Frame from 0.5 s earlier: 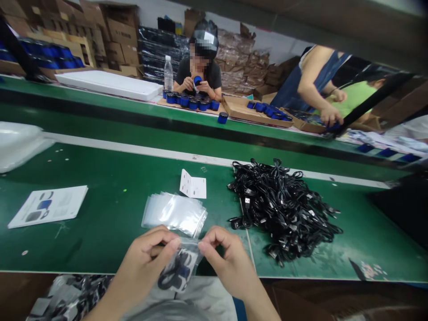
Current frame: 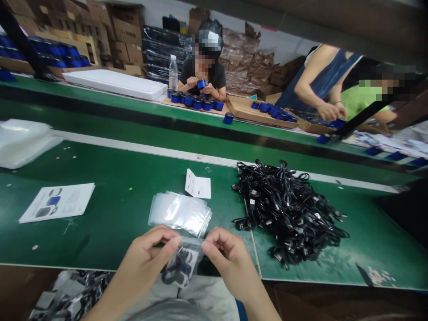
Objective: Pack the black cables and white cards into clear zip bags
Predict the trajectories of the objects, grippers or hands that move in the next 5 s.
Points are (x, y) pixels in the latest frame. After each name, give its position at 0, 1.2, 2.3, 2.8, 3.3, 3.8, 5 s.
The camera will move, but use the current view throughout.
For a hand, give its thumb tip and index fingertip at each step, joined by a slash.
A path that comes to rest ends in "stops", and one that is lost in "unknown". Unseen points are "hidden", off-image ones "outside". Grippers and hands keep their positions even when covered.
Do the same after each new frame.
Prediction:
empty clear zip bag: hidden (169, 231) (177, 246) (171, 242) (168, 237) (177, 247) (178, 243)
right hand: (202, 241)/(206, 252) (183, 243)/(173, 241) (168, 261)/(182, 268) (176, 259)/(174, 272) (185, 261)/(176, 252) (182, 256)/(171, 252) (188, 219)/(197, 231)

